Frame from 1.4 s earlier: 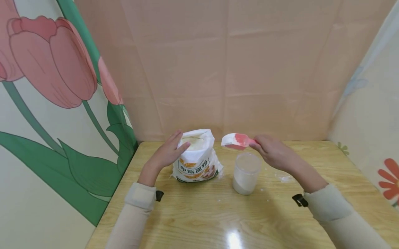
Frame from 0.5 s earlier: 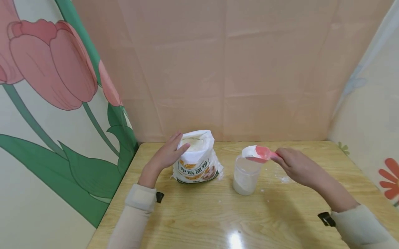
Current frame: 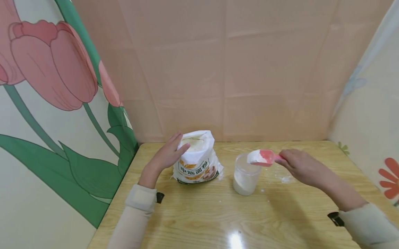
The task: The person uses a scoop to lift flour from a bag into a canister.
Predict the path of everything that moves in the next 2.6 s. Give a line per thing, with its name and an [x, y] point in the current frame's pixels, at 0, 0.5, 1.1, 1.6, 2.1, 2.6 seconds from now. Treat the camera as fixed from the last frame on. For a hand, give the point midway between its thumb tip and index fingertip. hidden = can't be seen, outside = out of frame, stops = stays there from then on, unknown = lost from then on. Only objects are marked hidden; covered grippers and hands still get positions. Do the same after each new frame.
pink plastic scoop: [266, 158] [266, 158] [260, 157] [256, 158] [252, 151] [228, 134]
right hand: [287, 164] [287, 162] [276, 157] [272, 155] [270, 149] [247, 133]

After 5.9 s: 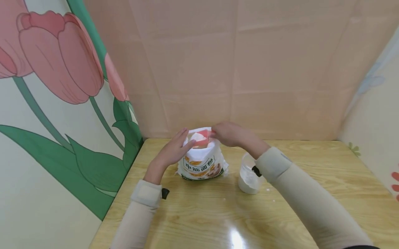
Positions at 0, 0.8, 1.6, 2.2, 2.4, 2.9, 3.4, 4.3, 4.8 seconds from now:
pink plastic scoop: [204, 137] [208, 135] [214, 130] [230, 132] [236, 133] [246, 138] [252, 142] [261, 153] [270, 158]
right hand: [220, 137] [225, 140] [231, 136] [249, 139] [256, 139] [266, 145] [272, 150] [282, 162] [292, 167]

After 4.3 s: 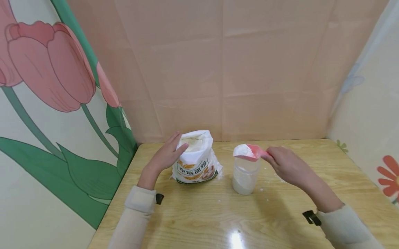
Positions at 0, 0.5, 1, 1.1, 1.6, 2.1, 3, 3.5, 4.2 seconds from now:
pink plastic scoop: [252, 152] [261, 156] [265, 159] [265, 159] [260, 156] [256, 154] [252, 149] [235, 137] [207, 130]
right hand: [273, 160] [282, 164] [286, 165] [286, 164] [279, 158] [275, 147] [271, 145] [255, 134] [220, 125]

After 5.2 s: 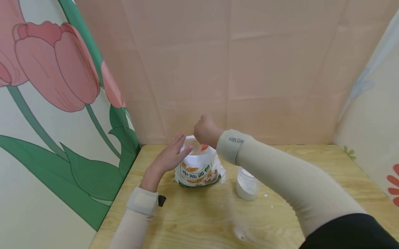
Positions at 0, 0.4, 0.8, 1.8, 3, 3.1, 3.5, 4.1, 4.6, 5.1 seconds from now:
pink plastic scoop: [204, 147] [203, 147] [201, 148] [200, 141] [210, 136] [213, 135] [223, 136] [235, 142] [247, 148] [257, 153]
right hand: [212, 138] [210, 144] [212, 144] [215, 141] [228, 139] [230, 139] [241, 142] [253, 147] [267, 154] [278, 160]

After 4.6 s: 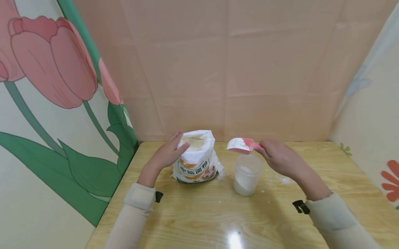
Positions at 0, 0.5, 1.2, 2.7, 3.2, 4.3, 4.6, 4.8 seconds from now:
pink plastic scoop: [245, 145] [255, 151] [264, 158] [261, 159] [257, 158] [247, 148] [238, 145] [233, 141]
right hand: [265, 152] [276, 158] [286, 164] [281, 157] [275, 156] [270, 150] [261, 147] [255, 144]

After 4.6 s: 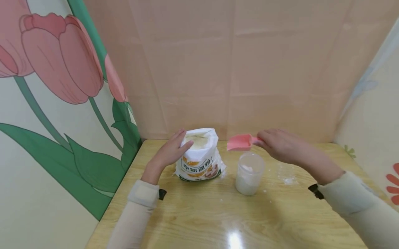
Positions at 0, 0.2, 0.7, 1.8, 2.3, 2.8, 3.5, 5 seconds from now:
pink plastic scoop: [242, 142] [236, 139] [220, 133] [202, 141] [194, 145] [194, 147] [194, 144] [208, 134]
right hand: [265, 145] [259, 142] [241, 134] [214, 138] [202, 147] [201, 148] [204, 144] [227, 137]

